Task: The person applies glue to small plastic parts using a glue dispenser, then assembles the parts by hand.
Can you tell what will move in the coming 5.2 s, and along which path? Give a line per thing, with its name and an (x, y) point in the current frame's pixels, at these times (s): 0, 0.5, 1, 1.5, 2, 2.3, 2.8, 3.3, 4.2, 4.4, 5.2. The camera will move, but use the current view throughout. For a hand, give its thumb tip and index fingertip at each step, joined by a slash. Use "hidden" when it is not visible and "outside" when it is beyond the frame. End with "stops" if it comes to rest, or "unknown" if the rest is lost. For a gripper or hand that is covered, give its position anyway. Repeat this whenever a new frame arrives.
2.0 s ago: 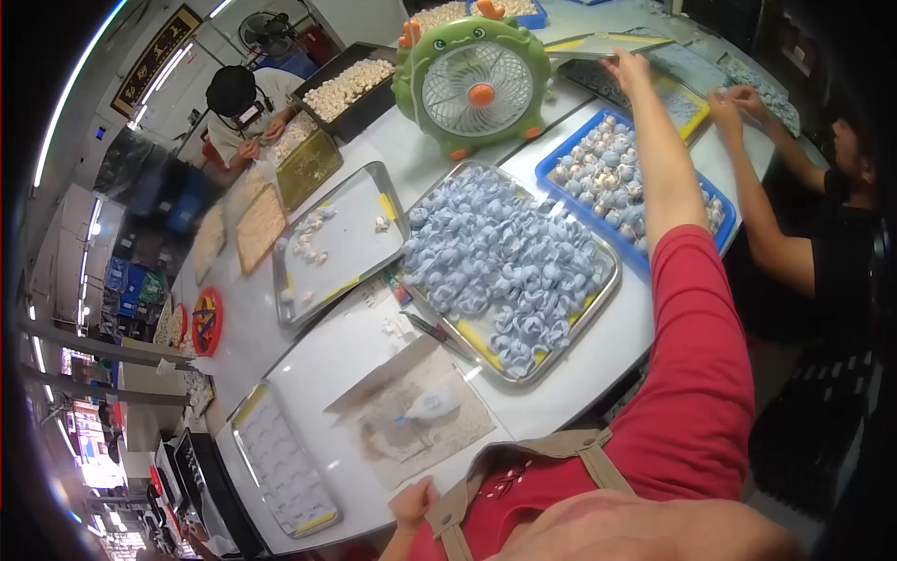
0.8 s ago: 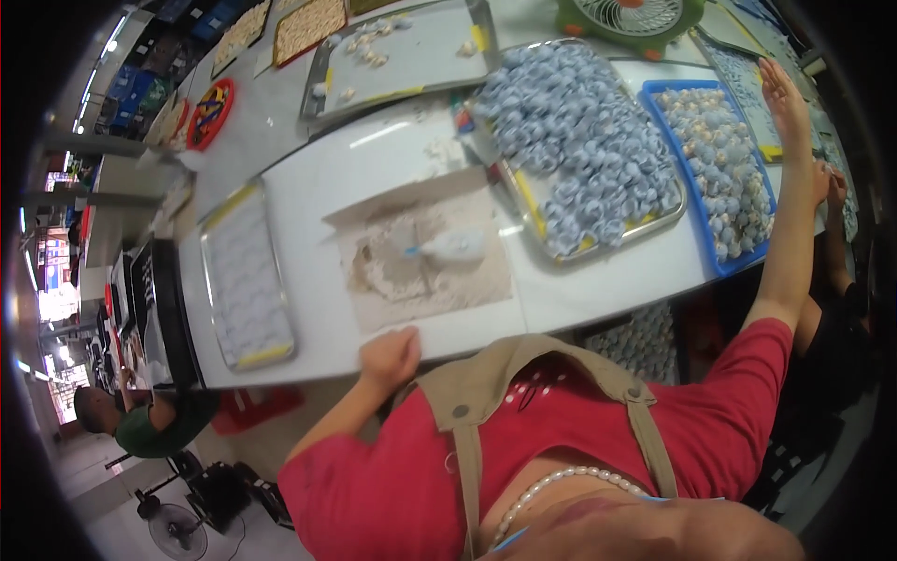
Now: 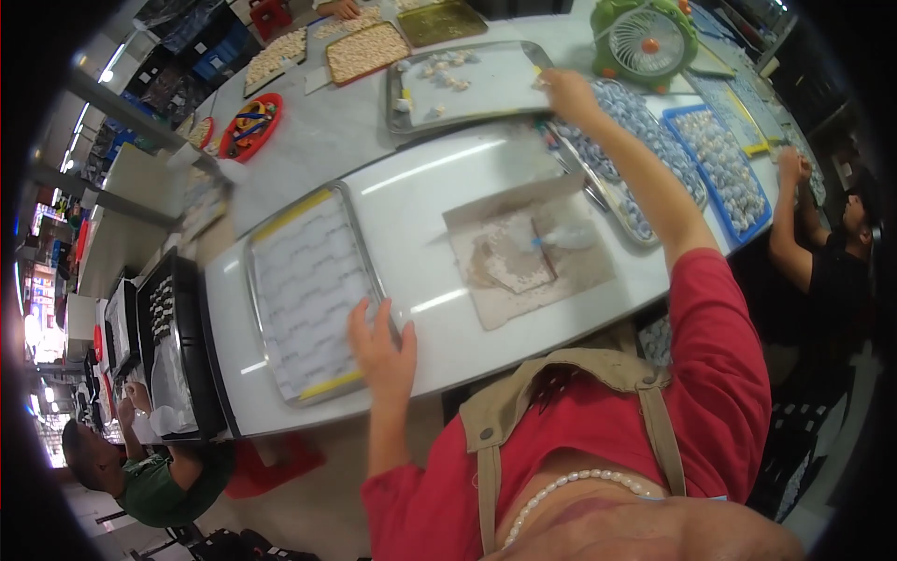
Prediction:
white glue bottle with blue nozzle: (568, 237) (568, 237) (568, 237) (568, 237) (568, 237) (568, 237) (568, 237) (568, 237) (563, 241) (567, 245) (614, 277)
large steel tray with white liner and yellow tape: (469, 86) (461, 87) (421, 144) (426, 167) stops
steel tray with patterned paper liner: (317, 292) (302, 302) stops
small cream and blue figurine head: hidden hidden hidden hidden hidden hidden hidden hidden (511, 296) (517, 298) (539, 307)
left hand: (406, 325)/(387, 305) (377, 351)/(341, 327) (382, 224)/(364, 198) (357, 179)/(348, 168) (352, 143)/(350, 139) (370, 162)/(377, 151) (383, 203)/(369, 184) (352, 162)/(354, 146) (513, 302)/(508, 281) (517, 303)/(511, 278) (548, 315)/(537, 292)
right hand: (538, 88)/(543, 83) (530, 77)/(541, 71) (502, 119)/(501, 106) (460, 145)/(463, 140) (377, 144)/(378, 139) (383, 145)/(377, 146) (418, 164)/(398, 164) (490, 147)/(480, 146) (577, 242)/(575, 221) (575, 257)/(576, 227) (619, 278)/(615, 264)

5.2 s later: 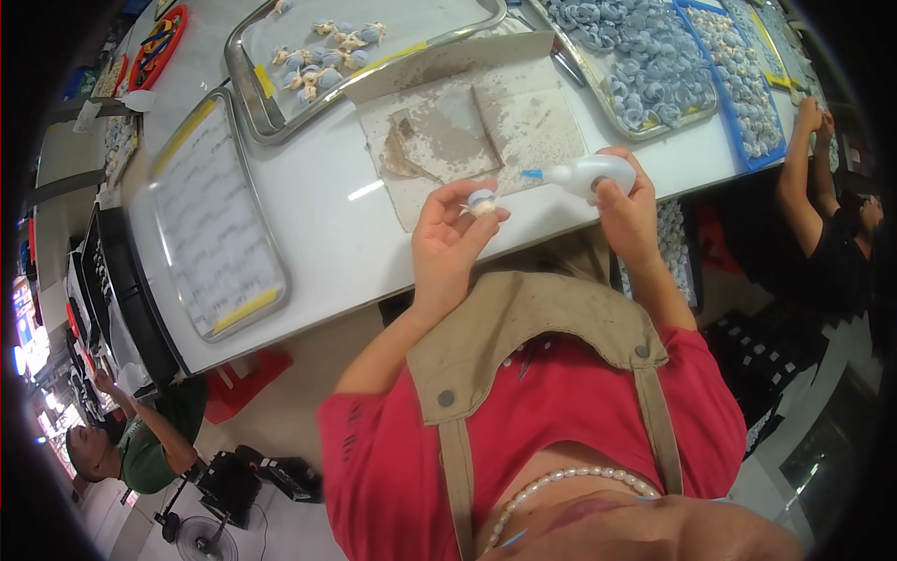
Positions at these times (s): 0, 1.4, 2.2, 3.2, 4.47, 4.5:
white glue bottle with blue nozzle: (590, 175) (568, 222) (571, 217) (531, 119) stops
small cream and blue figurine head: (481, 203) (479, 216) (480, 216) (498, 212) stops
left hand: (492, 216)/(480, 183) (495, 230)/(481, 195) (490, 225)/(479, 199) (503, 226)/(494, 195) (509, 228)/(500, 186) (509, 229)/(500, 185)
right hand: (598, 178)/(594, 156) (550, 222)/(586, 200) (554, 215)/(584, 197) (615, 79)/(608, 60) (526, 224)/(528, 217) (524, 224)/(527, 218)

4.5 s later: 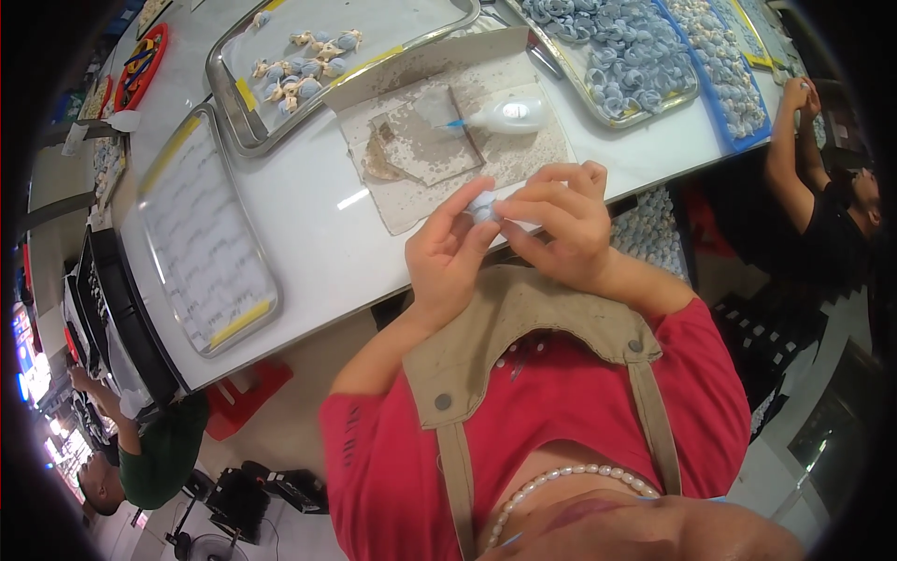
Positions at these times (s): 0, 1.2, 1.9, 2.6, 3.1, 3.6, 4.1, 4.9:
white glue bottle with blue nozzle: (507, 116) (507, 116) (507, 116) (507, 123) (565, 158) (565, 212) (548, 225) (563, 186)
small cream and blue figurine head: (481, 210) (494, 238) (325, 262) (200, 288) stops
small cream and blue figurine head: hidden hidden hidden (279, 98) (464, 204) (467, 221) (464, 225) (471, 222)
light blue plastic shell piece: (486, 206) (504, 235) hidden hidden hidden hidden hidden hidden
left hand: (493, 225)/(481, 183) (498, 251)/(504, 220) (235, 234)/(224, 233) (277, 107)/(272, 94) (467, 208)/(460, 181) (483, 231)/(469, 199) stops
right hand: (508, 220)/(510, 213) (506, 262)/(478, 214) (537, 105)/(538, 83) (516, 139)/(522, 105) (569, 160)/(568, 144) (553, 215)/(580, 189) (532, 228)/(564, 204) unknown

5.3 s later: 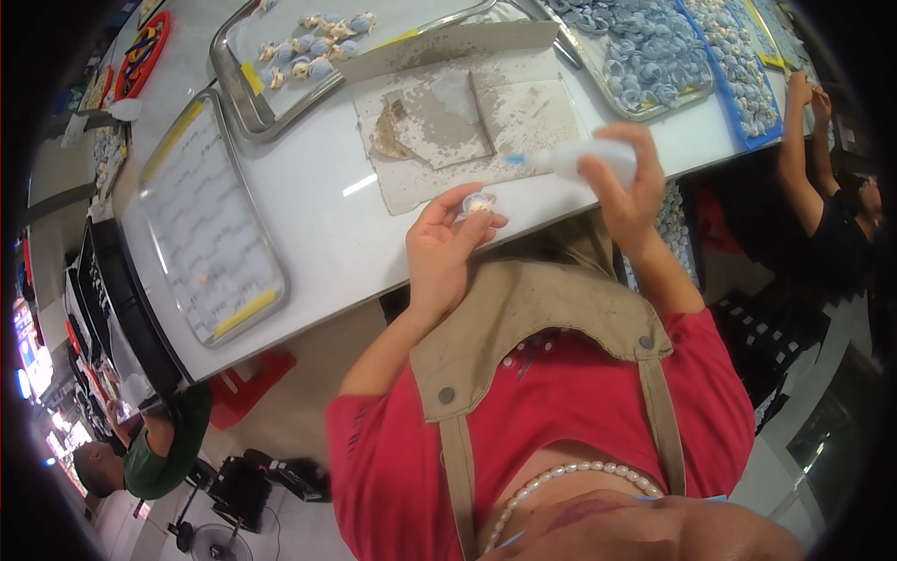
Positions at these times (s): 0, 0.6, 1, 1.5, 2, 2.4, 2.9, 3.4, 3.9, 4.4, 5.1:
white glue bottle with blue nozzle: (589, 161) (533, 96) stops
small cream and blue figurine head: (479, 205) (478, 201) (494, 198) (499, 191) (491, 202) (498, 209) (501, 220) (501, 221) (503, 228) (507, 238) hidden
light blue plastic shell piece: hidden hidden hidden (518, 195) (495, 198) (503, 206) (511, 218) (511, 219) (514, 228) (522, 238) hidden
left hand: (485, 216)/(475, 187) (487, 212)/(477, 179) (508, 215)/(496, 177) (522, 218)/(503, 165) (502, 215)/(492, 175) (507, 220)/(501, 188) (509, 236)/(501, 198) (512, 243)/(503, 195) (516, 246)/(513, 208) (520, 253)/(520, 216) (241, 211)/(233, 204)
right hand: (570, 162)/(589, 145) (603, 32)/(611, 24) (605, 36)/(608, 26) (537, 198)/(526, 181) (521, 214)/(523, 203) (530, 215)/(534, 203) (533, 231)/(515, 180) (531, 235)/(516, 175) (528, 236)/(510, 194) (527, 252)/(503, 210) (579, 104)/(568, 114)

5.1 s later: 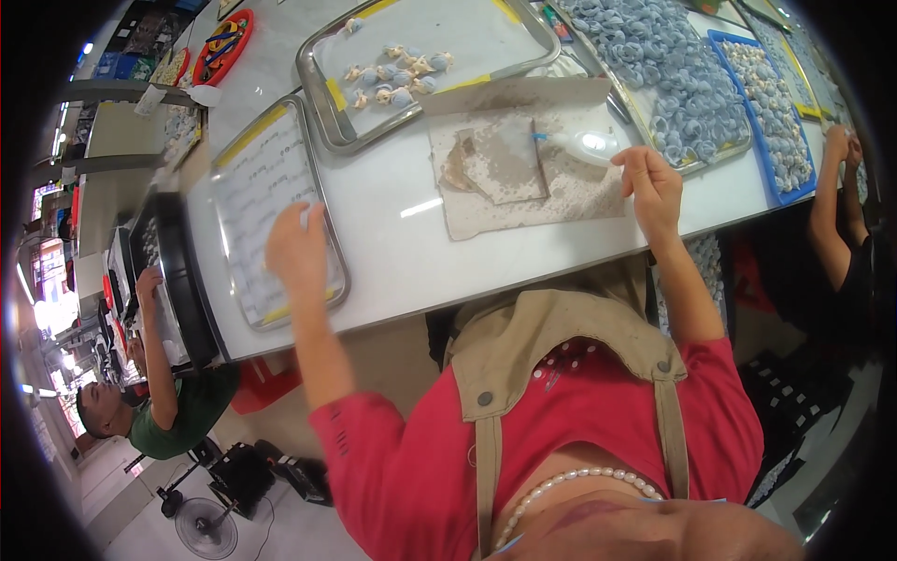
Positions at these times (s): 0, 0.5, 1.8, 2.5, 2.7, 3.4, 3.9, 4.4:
white glue bottle with blue nozzle: (589, 146) (583, 154) (612, 255) (628, 246) (625, 244) (572, 194) stops
small cream and blue figurine head: hidden (377, 103) (535, 245) (545, 243) (544, 243) (523, 232) (537, 230) (545, 213)
left hand: (312, 210)/(305, 203) (402, 101)/(386, 83) (550, 257)/(540, 223) (552, 252)/(543, 224) (547, 253)/(541, 224) (528, 244)/(522, 210) (542, 240)/(536, 209) (553, 224)/(545, 190)
right hand: (626, 157)/(616, 164) (593, 164)/(602, 137) (598, 261)/(626, 236) (613, 248)/(641, 231) (611, 248)/(638, 231) (670, 123)/(667, 110) (670, 99)/(666, 87) (658, 114)/(654, 95)

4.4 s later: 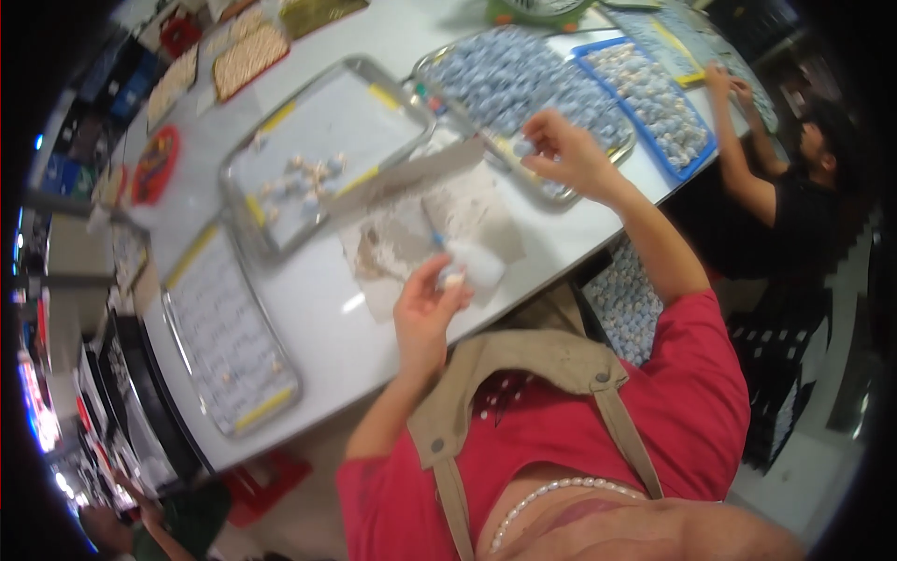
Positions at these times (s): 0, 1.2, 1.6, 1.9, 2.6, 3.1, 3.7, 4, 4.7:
small cream and blue figurine head: (451, 279) (406, 286) (446, 295) (452, 296) (466, 297) (472, 290) (465, 292) (463, 294) (438, 308)
light blue plastic shell piece: (526, 147) (461, 308) (450, 292) (454, 293) (468, 295) (473, 290) (466, 292) (466, 294) (440, 308)
left hand: (459, 287)/(447, 258) (425, 304)/(401, 266) (457, 310)/(444, 272) (461, 306)/(455, 274) (476, 313)/(467, 273) (478, 307)/(465, 268) (477, 307)/(455, 258) (473, 309)/(467, 267) (456, 320)/(447, 289)
right hand: (531, 154)/(524, 138) (473, 318)/(461, 301) (466, 299)/(461, 284) (474, 302)/(471, 291) (477, 309)/(443, 269) (481, 304)/(453, 272) (469, 306)/(438, 272) (472, 306)/(434, 274) (446, 312)/(415, 286)

